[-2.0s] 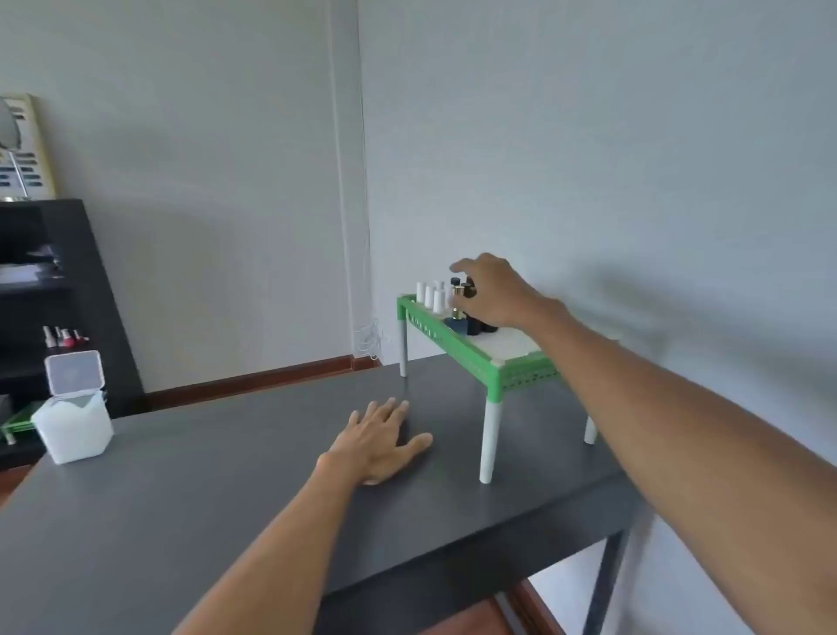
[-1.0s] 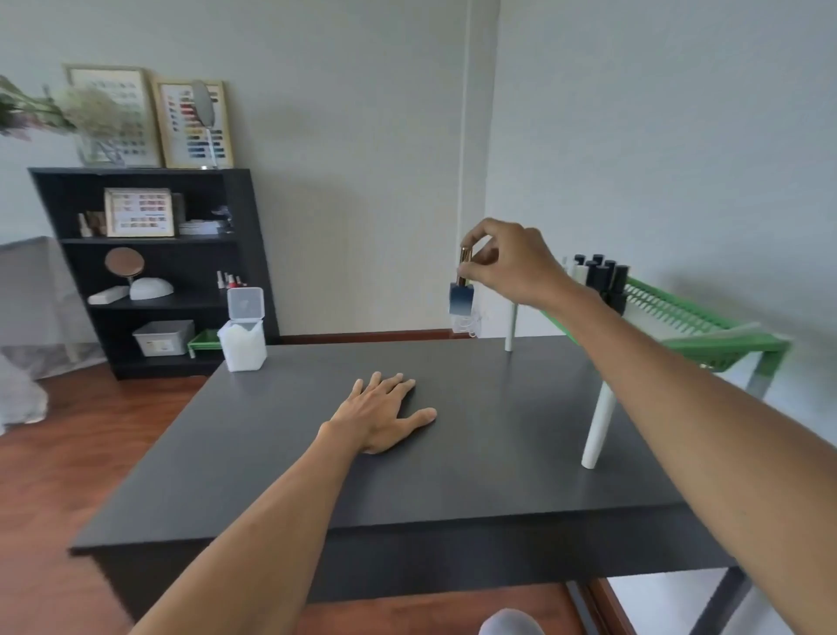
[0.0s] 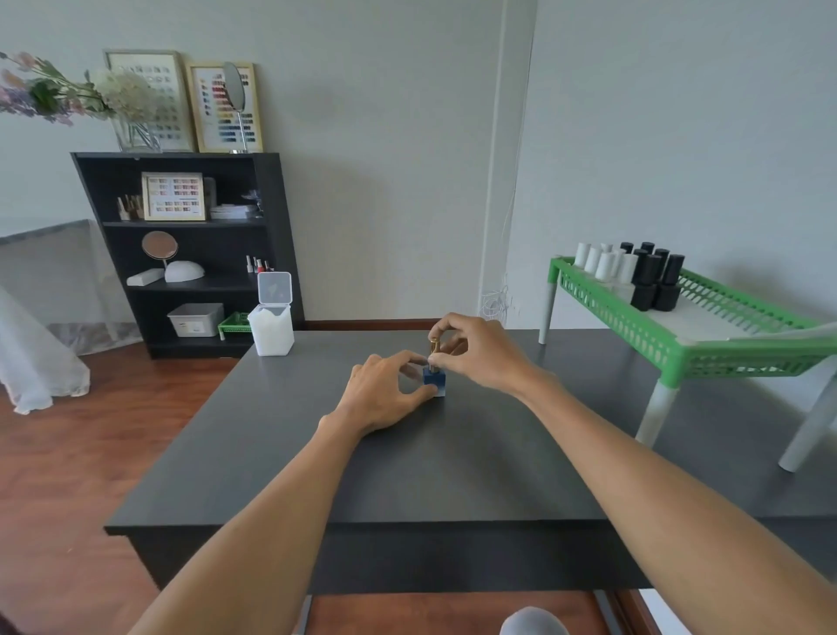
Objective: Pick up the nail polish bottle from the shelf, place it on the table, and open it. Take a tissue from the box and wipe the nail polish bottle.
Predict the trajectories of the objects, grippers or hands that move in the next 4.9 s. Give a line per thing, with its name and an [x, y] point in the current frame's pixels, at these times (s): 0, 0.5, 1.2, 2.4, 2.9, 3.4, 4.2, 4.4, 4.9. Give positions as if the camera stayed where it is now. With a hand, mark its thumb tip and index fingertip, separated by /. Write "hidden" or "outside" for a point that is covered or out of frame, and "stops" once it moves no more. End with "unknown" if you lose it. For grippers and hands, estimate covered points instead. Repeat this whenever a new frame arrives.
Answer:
gold nail polish cap with brush: [435, 351] [433, 358] [432, 358] [451, 348] [461, 358] [463, 376] [468, 376] stops
right hand: [429, 362]/[435, 347] [425, 354]/[432, 349] [424, 350]/[426, 340] [457, 347]/[448, 338] [473, 362]/[461, 353] [460, 386]/[463, 373] [464, 393]/[468, 375] [463, 395]/[467, 375] [473, 399]/[471, 372]

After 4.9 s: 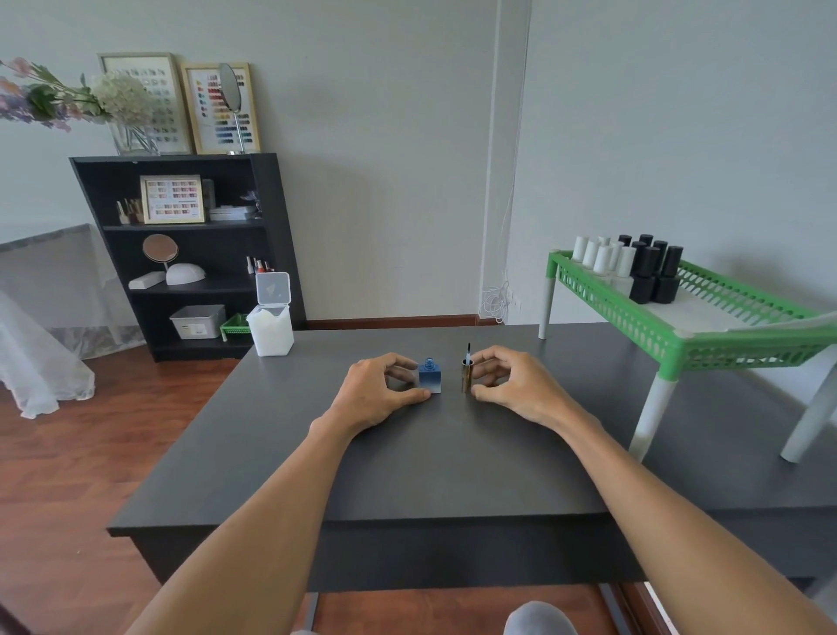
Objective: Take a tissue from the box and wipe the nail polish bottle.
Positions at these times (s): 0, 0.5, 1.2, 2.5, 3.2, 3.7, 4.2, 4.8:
small white tissue: hidden hidden hidden [259, 311] [262, 312] [275, 298] [301, 283] [427, 328]
left hand: [429, 393]/[416, 370] [348, 385]/[333, 369] [281, 334]/[246, 332] [288, 335]/[251, 330] [288, 337]/[258, 315] [286, 337]/[256, 316] [289, 334]/[252, 315] [415, 390]/[392, 359]
right hand: [472, 395]/[469, 368] [438, 300]/[424, 287] [265, 305]/[265, 309] [261, 309]/[261, 308] [270, 308]/[263, 308] [280, 289]/[281, 287] [303, 278]/[302, 266] [434, 322]/[427, 315]

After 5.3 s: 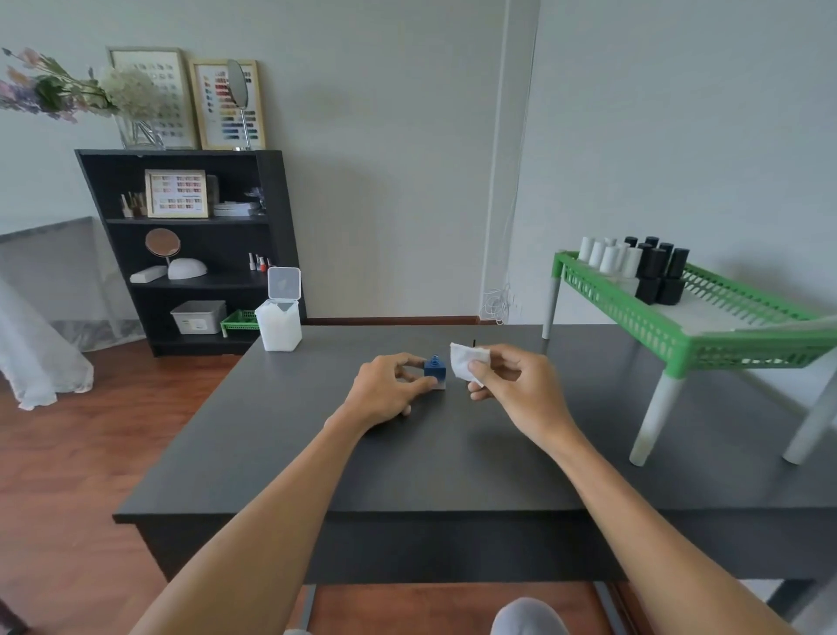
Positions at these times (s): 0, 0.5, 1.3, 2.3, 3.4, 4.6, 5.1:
small white tissue: [468, 363] [463, 355] [443, 370] [446, 375] [448, 385] [456, 368] [454, 387]
left hand: [436, 377]/[428, 364] [430, 380]/[426, 357] [432, 389]/[432, 362] [432, 391]/[433, 366] [434, 395]/[437, 370] [435, 400]/[437, 373] [433, 402]/[438, 378]
right hand: [476, 365]/[470, 359] [470, 364]/[469, 347] [456, 382]/[453, 367] [454, 384]/[452, 370] [455, 389]/[452, 382] [466, 373]/[463, 368] [455, 395]/[455, 383]

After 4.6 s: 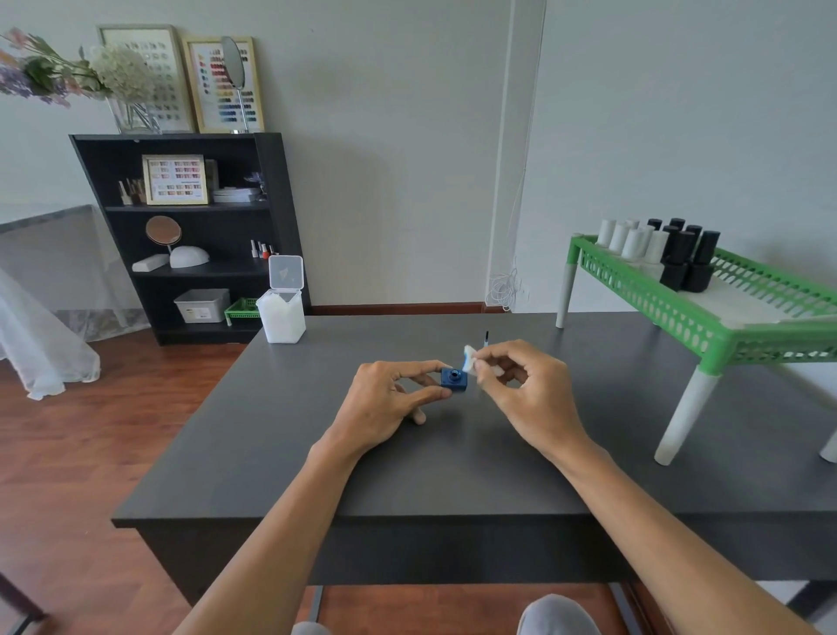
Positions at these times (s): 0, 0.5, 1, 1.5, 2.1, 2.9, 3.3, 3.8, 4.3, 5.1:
blue nail polish bottle: [452, 380] [450, 382] [448, 381] [445, 386] [453, 392] [454, 400] [455, 401] [449, 398] stops
small white tissue: [469, 360] [468, 381] [465, 379] [463, 384] [467, 382] [462, 383] [464, 384] [459, 390] stops
left hand: [449, 395]/[449, 367] [446, 396]/[450, 371] [446, 396]/[446, 368] [446, 400]/[442, 379] [447, 398]/[443, 387] [443, 400]/[455, 374] [454, 405]/[450, 388] [452, 413]/[439, 389] stops
right hand: [480, 366]/[478, 361] [468, 389]/[468, 377] [470, 386]/[468, 377] [463, 393]/[465, 385] [469, 388]/[467, 383] [467, 384]/[464, 383] [469, 386]/[465, 385] [463, 394]/[463, 389] [464, 395]/[466, 388] [465, 402]/[464, 395]

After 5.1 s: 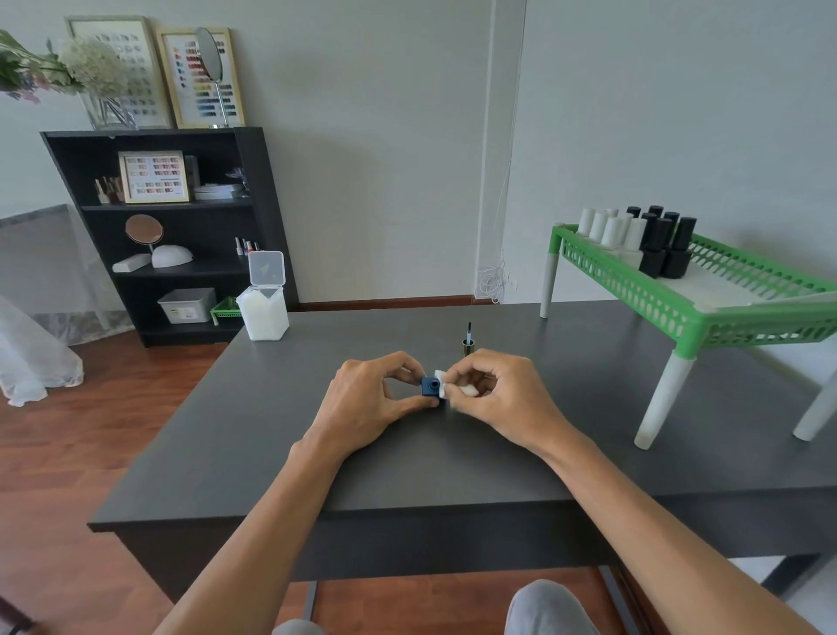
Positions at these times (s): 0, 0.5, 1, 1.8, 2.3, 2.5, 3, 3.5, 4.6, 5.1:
right hand: [448, 393]/[447, 386] [448, 390]/[446, 381] [447, 375]/[445, 368] [460, 383]/[443, 373] [443, 385]/[440, 365] [447, 385]/[439, 362] [453, 385]/[441, 364] [451, 379]/[439, 364] [438, 383]/[427, 359] [437, 374]/[417, 372]

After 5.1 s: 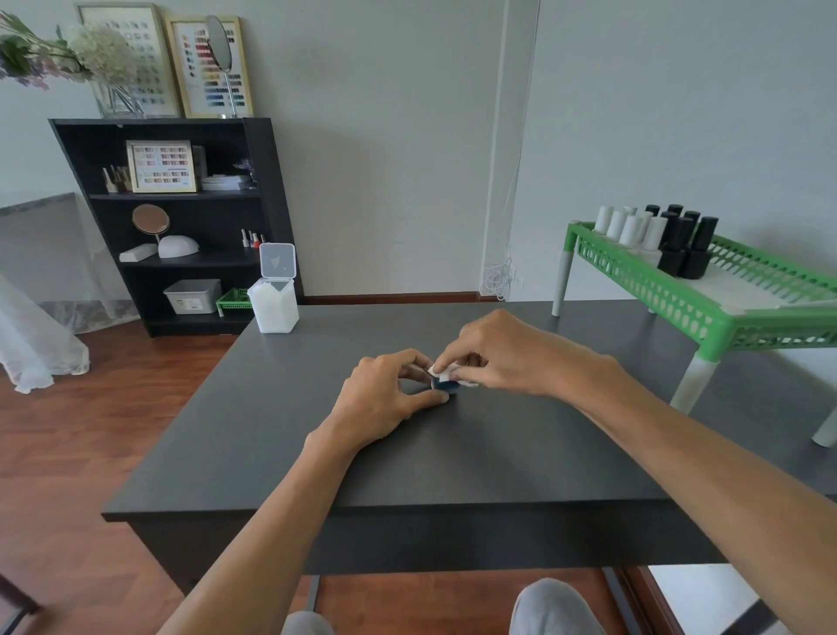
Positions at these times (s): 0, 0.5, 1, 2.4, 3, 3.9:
blue nail polish bottle: [445, 386] [444, 387] [442, 388] [431, 363] stops
small white tissue: [449, 374] [453, 377] [453, 378] [449, 358] [446, 352] [449, 358]
left hand: [448, 393]/[435, 373] [449, 394]/[433, 377] [450, 395]/[431, 381] [441, 374]/[429, 356] stops
right hand: [451, 371]/[431, 368] [446, 371]/[431, 370] [461, 371]/[432, 371] [448, 357]/[438, 346] [446, 348]/[443, 344] [444, 351]/[439, 341]

